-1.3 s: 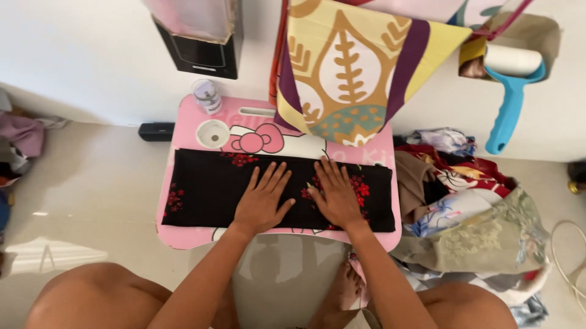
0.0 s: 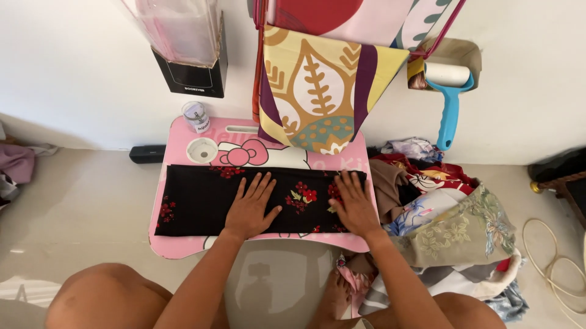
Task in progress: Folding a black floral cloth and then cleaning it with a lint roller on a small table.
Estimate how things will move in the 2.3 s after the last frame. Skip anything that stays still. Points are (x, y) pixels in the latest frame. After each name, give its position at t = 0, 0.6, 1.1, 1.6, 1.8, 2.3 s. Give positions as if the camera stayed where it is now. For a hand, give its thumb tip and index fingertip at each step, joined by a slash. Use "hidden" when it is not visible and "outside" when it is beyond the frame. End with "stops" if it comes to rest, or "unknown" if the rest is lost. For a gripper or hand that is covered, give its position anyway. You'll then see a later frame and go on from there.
blue lint roller: (451, 94) (451, 94) (449, 103) (479, 99) (389, 145) (312, 181)
left hand: (281, 207)/(274, 181) (277, 221)/(273, 184) (259, 223)/(268, 187) (266, 232)/(268, 185) (269, 232)/(269, 183) (271, 229)/(272, 181)
right hand: (330, 199)/(337, 177) (356, 191)/(355, 163) (446, 131)/(471, 118) (476, 131)/(492, 118) (406, 165)/(412, 148) (327, 185)/(324, 177)

